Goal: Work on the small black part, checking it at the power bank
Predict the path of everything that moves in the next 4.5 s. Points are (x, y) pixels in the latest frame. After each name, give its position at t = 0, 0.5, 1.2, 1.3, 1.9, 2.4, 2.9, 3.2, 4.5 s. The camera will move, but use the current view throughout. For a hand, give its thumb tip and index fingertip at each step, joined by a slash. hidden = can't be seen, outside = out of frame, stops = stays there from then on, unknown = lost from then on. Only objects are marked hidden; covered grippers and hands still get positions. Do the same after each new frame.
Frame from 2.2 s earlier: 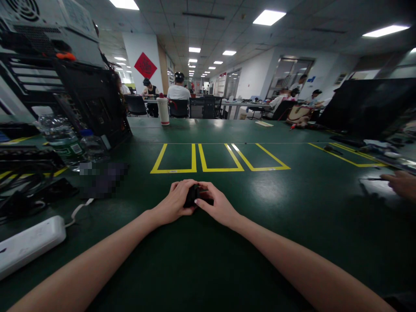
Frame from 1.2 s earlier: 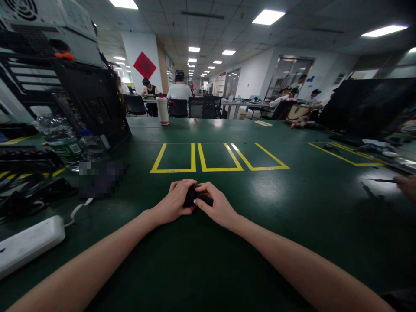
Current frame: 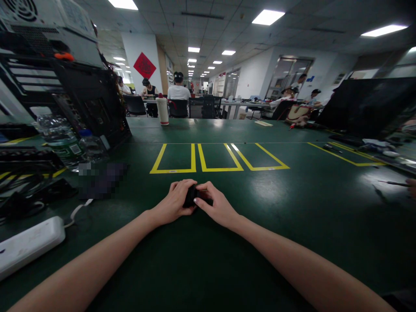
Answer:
small black plastic part: (190, 196) (191, 196) (191, 196) (191, 196) (192, 196) (193, 197) (194, 193) (198, 193) (60, 273)
right hand: (197, 201)/(195, 191) (197, 202)/(195, 189) (197, 203)/(195, 190) (198, 201)/(195, 190) (198, 203)/(195, 191) (202, 203)/(195, 191) (207, 188)/(207, 180) (204, 208)/(203, 187) (51, 293)/(77, 253)

